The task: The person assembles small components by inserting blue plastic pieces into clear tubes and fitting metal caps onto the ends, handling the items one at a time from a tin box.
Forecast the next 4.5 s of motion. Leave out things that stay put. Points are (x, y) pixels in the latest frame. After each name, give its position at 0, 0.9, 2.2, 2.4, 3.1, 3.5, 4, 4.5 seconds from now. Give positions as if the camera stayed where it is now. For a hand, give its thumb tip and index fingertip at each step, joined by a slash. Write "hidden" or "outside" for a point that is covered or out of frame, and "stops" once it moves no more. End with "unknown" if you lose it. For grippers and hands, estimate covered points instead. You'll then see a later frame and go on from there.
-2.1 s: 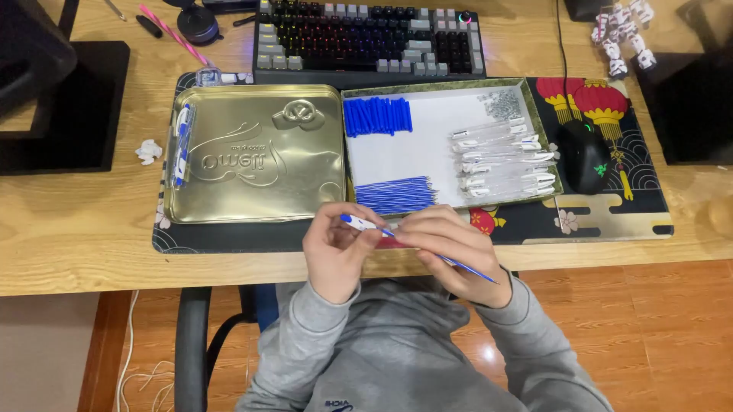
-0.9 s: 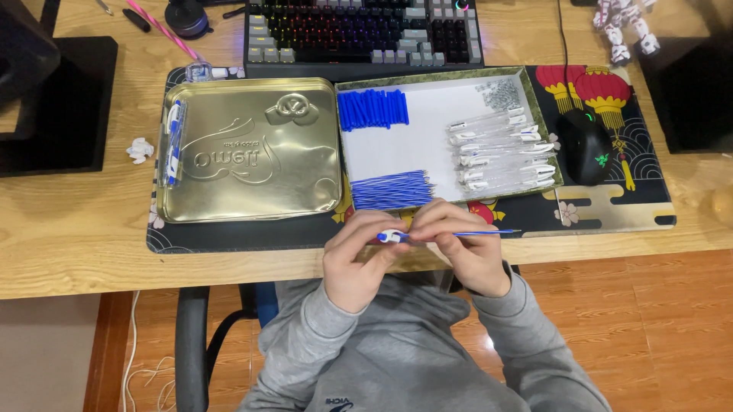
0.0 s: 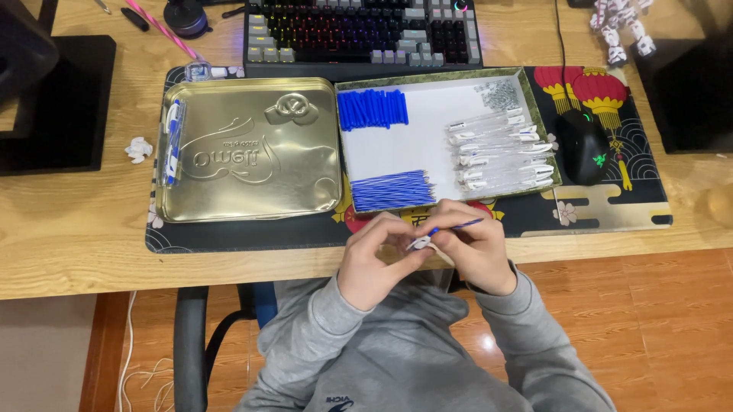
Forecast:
thin blue ink refill: (454, 228) (479, 230) (444, 233) (446, 158) (353, 86) (390, 112) (454, 201) (522, 137)
clear pen with white clip: (415, 245) (412, 238) (376, 231) (364, 228) (391, 247) (394, 226) (407, 204) (445, 124)
blue plastic plunger: (434, 232) (438, 237) (401, 220) (409, 153) (352, 102) hidden hidden hidden
left hand: (429, 248)/(419, 233) (428, 243)/(427, 233) (395, 230)/(398, 231) (393, 225)/(397, 213) (415, 248)/(420, 232) (391, 229)/(398, 219) (394, 201)/(398, 175) (402, 122)/(400, 112)
right hand: (430, 231)/(416, 230) (448, 218)/(434, 227) (401, 231)/(390, 217) (408, 170)/(396, 158) (338, 96)/(353, 86) (378, 122)/(376, 124) (421, 215)/(395, 201) (475, 143)/(460, 130)

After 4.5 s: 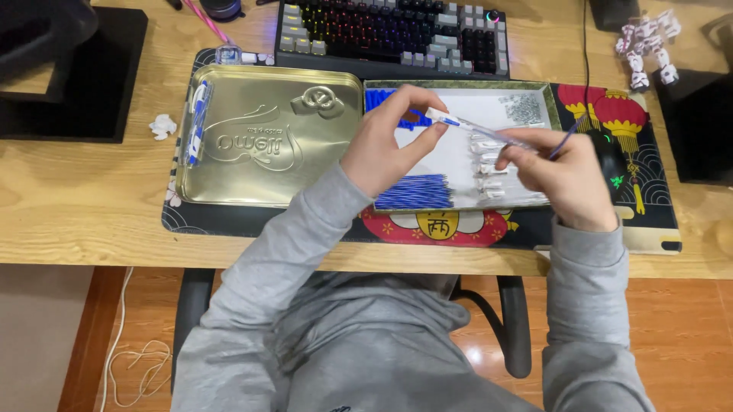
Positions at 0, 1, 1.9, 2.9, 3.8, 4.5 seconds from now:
thin blue ink refill: (555, 151) (521, 70) (549, 79) (532, 116) (554, 105) (572, 156)
clear pen with white clip: (481, 130) (498, 74) (543, 80) (509, 130) (504, 124) hidden
clear pen with white clip: (197, 130) (197, 130) (197, 130) (197, 130) hidden (214, 106)
thin blue ink refill: hidden (425, 130) (410, 175) hidden hidden hidden
left hand: (442, 125)/(441, 114) (427, 140)/(429, 138) (414, 177)/(414, 175) (425, 172)/(404, 180) (238, 117)/(220, 127) (196, 127)/(195, 131)
right hand: (507, 152)/(493, 138) (499, 63)/(488, 70) (532, 93)/(556, 111) (515, 129)/(509, 128) (530, 115)/(522, 113) (553, 161)/(540, 195)

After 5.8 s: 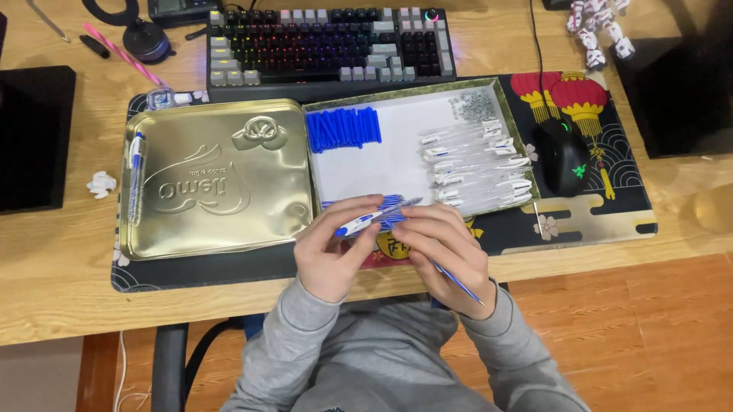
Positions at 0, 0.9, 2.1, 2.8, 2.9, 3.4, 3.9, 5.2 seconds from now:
thin blue ink refill: (444, 270) (428, 277) (478, 284) (432, 171) (400, 153) (341, 128) (384, 132) (467, 85)
clear pen with white clip: (379, 215) (365, 237) (423, 294) (403, 295) (404, 294) (404, 297) (398, 285) (421, 93)
blue plastic plunger: (341, 231) (342, 235) (459, 281) (394, 171) (374, 148) (347, 136) hidden hidden
left hand: (382, 221)/(380, 209) (376, 240)/(372, 230) (439, 298)/(432, 283) (415, 305)/(423, 285) (416, 303)/(424, 284) (419, 302)/(427, 282) (411, 286)/(423, 263) (371, 166)/(373, 155)
right hand: (413, 248)/(394, 233) (400, 259)/(380, 241) (448, 285)/(436, 275) (401, 183)/(395, 173) (382, 164)/(371, 152) (340, 136)/(335, 132) (365, 141)/(360, 128) (427, 91)/(424, 85)

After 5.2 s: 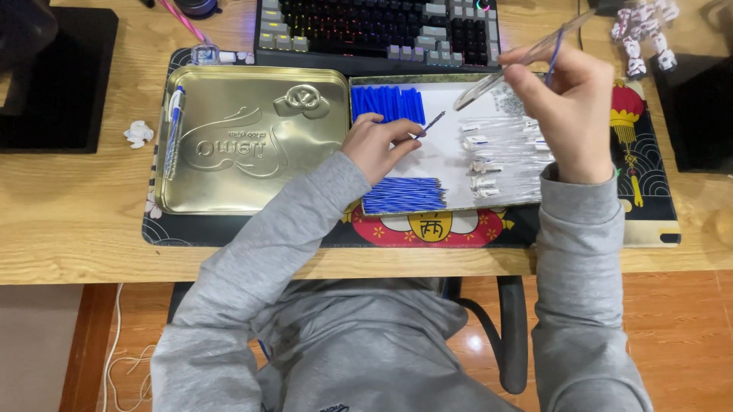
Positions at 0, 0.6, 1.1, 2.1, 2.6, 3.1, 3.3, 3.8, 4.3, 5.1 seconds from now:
thin blue ink refill: (552, 63) (444, 109) (526, 74) (556, 149) (572, 135) (557, 156) (544, 156) (548, 175) (556, 185) (476, 228)
clear pen with white clip: (523, 59) (436, 99) (533, 77) (533, 161) hidden hidden hidden hidden hidden hidden
clear pen with white clip: (173, 130) (173, 130) (173, 130) (173, 130) (173, 130) (173, 130) (173, 124) (177, 130) (240, 135) (421, 185)
blue plastic plunger: (180, 88) (180, 88) (180, 88) (180, 88) (180, 88) (180, 88) (181, 84) (174, 101) (253, 100) (373, 169)
thin blue ink refill: (419, 134) (406, 131) (402, 175) hidden hidden hidden hidden hidden hidden hidden
left hand: (418, 144)/(421, 133) (404, 142)/(410, 133) (403, 173)/(402, 171) (411, 170)/(398, 176) (411, 168)/(400, 174) (225, 134)/(208, 135) (213, 144)/(188, 143) (208, 142)/(182, 141) (241, 153)/(235, 141) (418, 203)/(413, 180)
right hand: (507, 66)/(505, 60) (427, 120)/(418, 112) (530, 85)/(539, 102) (536, 174)/(530, 162) (556, 152)/(547, 138) (547, 166)/(542, 186) (535, 171)/(521, 178) (537, 184)/(514, 180) (529, 184)/(510, 186) (454, 213)/(440, 195)

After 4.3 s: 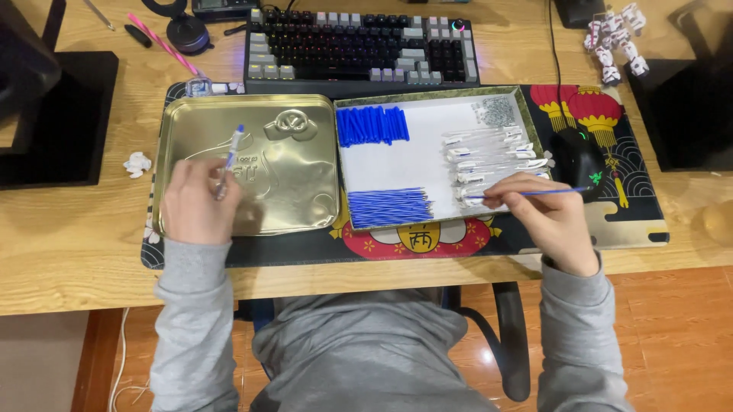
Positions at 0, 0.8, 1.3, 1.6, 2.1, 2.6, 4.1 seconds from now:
thin blue ink refill: (527, 193) (448, 239) (447, 235) (450, 232) (466, 233) (482, 236) (389, 111)
clear pen with white clip: (228, 161) (395, 201) (394, 199) (399, 207) (399, 242) (416, 251) (402, 270)
blue plastic plunger: (240, 128) (355, 187) (355, 196) (363, 234) (380, 253) (438, 237) (377, 123)
left hand: (230, 178)/(225, 167) (401, 217)/(394, 195) (397, 208)/(392, 192) (395, 212)/(400, 198) (419, 242)/(413, 228) (424, 255)/(425, 240) (419, 271)/(426, 242)
right hand: (502, 193)/(485, 196) (426, 226)/(412, 209) (424, 221)/(407, 207) (426, 221)/(407, 212) (450, 227)/(416, 227) (439, 237)/(434, 226) (372, 129)/(371, 119)

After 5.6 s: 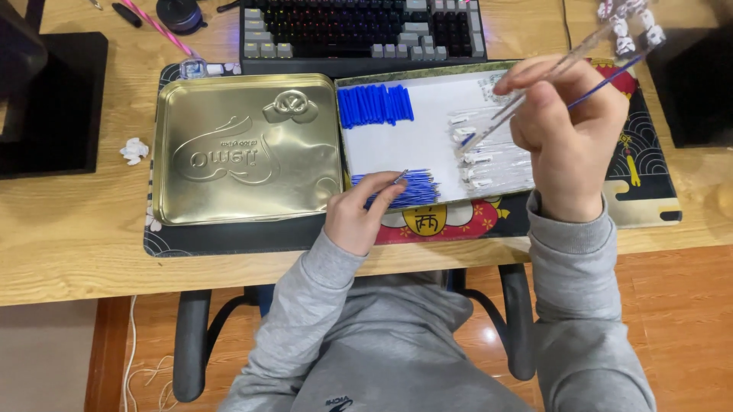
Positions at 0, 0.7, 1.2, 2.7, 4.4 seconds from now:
thin blue ink refill: (590, 92) (522, 55) (520, 53) (413, 157) hidden
clear pen with white clip: (538, 82) (507, 55) (526, 59) hidden hidden
thin blue ink refill: (387, 187) (406, 168) (405, 167) hidden hidden
left hand: (398, 188)/(398, 177) (410, 175)/(409, 163) (411, 169)/(397, 173) (355, 130)/(364, 113) (393, 169)/(390, 161)
right hand: (534, 82)/(517, 86) (481, 72)/(485, 81) (504, 70)/(529, 86) (421, 157)/(409, 145) unknown

